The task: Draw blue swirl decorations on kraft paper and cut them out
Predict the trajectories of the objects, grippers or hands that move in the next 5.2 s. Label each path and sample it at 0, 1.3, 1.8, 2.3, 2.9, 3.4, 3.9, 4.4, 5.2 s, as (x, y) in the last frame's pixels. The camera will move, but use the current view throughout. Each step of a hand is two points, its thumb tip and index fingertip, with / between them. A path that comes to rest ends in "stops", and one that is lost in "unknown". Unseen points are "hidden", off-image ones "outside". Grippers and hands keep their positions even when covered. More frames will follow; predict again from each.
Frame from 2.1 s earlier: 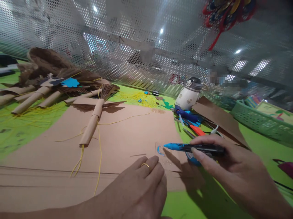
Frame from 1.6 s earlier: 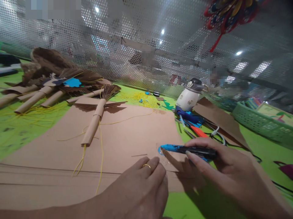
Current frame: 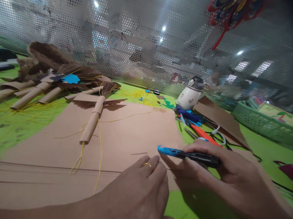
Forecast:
black pen with blue paint-covered tip: (189, 156) (231, 138) (229, 139) (226, 141) (191, 151) (191, 152) (189, 151) (194, 150) (193, 152)
left hand: (176, 215)/(163, 183) (169, 211)/(166, 179) (170, 218)/(165, 182) (169, 213)/(167, 175) (170, 210)/(165, 177) (174, 215)/(165, 178) (171, 209)/(165, 178) (169, 207)/(165, 176) (171, 203)/(166, 177)
right hand: (190, 159)/(184, 157) (224, 131)/(222, 138) unknown

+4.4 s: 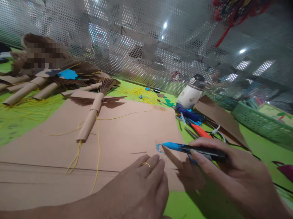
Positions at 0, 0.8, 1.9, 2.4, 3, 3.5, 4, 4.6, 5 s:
black pen with blue paint-covered tip: (195, 150) (194, 152) (198, 156) (210, 148) (223, 140) (219, 143) (215, 147) (196, 150) (197, 152)
left hand: (168, 207)/(164, 176) (170, 203)/(165, 177) (171, 208)/(166, 176) (172, 210)/(165, 178) (169, 211)/(164, 176) (182, 218)/(179, 172) (175, 216)/(165, 179) (168, 205)/(166, 177) (168, 203)/(164, 176)

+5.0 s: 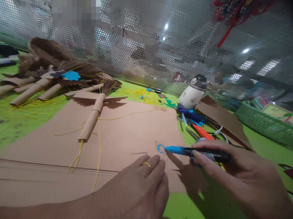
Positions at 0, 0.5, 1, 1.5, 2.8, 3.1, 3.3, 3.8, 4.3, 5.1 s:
black pen with blue paint-covered tip: (198, 153) (197, 151) (200, 156) (200, 158) (200, 156) (209, 151) (206, 153) (199, 152) (208, 149) (199, 151)
left hand: (168, 204)/(165, 177) (169, 206)/(165, 178) (169, 206)/(165, 177) (176, 212)/(167, 176) (170, 210)/(167, 177) (167, 211)/(166, 181) (176, 217)/(172, 176) (170, 209)/(166, 180) (173, 208)/(166, 179) (166, 209)/(166, 179)
right hand: (196, 155)/(192, 150) (197, 153)/(191, 149) (199, 156)/(192, 152) (197, 158)/(191, 155) (197, 157)/(192, 153) (205, 150)/(201, 147) (204, 152)/(199, 149) (198, 152)/(193, 149) (208, 151)/(203, 146) (199, 153)/(192, 151)

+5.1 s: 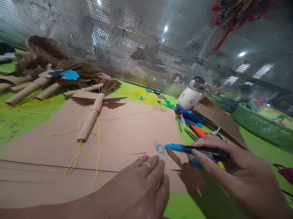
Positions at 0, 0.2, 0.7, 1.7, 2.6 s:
left hand: (165, 209)/(165, 180) (170, 205)/(163, 178) (169, 209)/(166, 182) (170, 210)/(165, 180) (174, 215)/(165, 181)
right hand: (198, 153)/(191, 151) (196, 154)/(191, 152) (196, 154)/(189, 153) (200, 152)/(196, 148) (200, 149)/(196, 147)

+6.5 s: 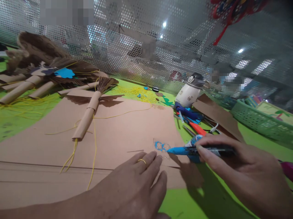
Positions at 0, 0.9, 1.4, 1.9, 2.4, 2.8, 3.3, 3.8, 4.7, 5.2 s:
right hand: (200, 149)/(197, 147) (199, 148)/(194, 149) (201, 148)/(196, 148) (202, 146)/(198, 146) (201, 147)/(197, 149) (203, 145)/(199, 146) (200, 151)/(196, 153) (202, 153)/(196, 157) (199, 149)/(194, 149) (200, 147)/(194, 146)

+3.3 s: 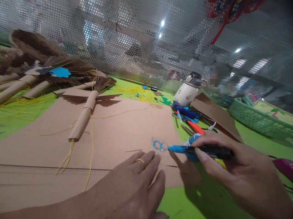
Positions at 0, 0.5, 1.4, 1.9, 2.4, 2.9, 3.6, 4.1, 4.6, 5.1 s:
black pen with blue paint-covered tip: (201, 151) (202, 154) (198, 147) (198, 146) (198, 146) (193, 146) (191, 146) (194, 145) stops
left hand: (165, 211)/(164, 177) (166, 211)/(164, 177) (168, 211)/(163, 177) (167, 213)/(163, 178) (166, 211)/(163, 177) (168, 209)/(162, 175) (169, 210)/(163, 175) (171, 216)/(163, 179) (169, 209)/(163, 176) (169, 205)/(162, 174)
right hand: (198, 150)/(194, 152) (200, 152)/(194, 155) (197, 147)/(192, 148) (197, 146)/(192, 145) (198, 146)/(192, 146) (194, 146)/(187, 147) (192, 146)/(184, 148) (194, 145)/(188, 146) stops

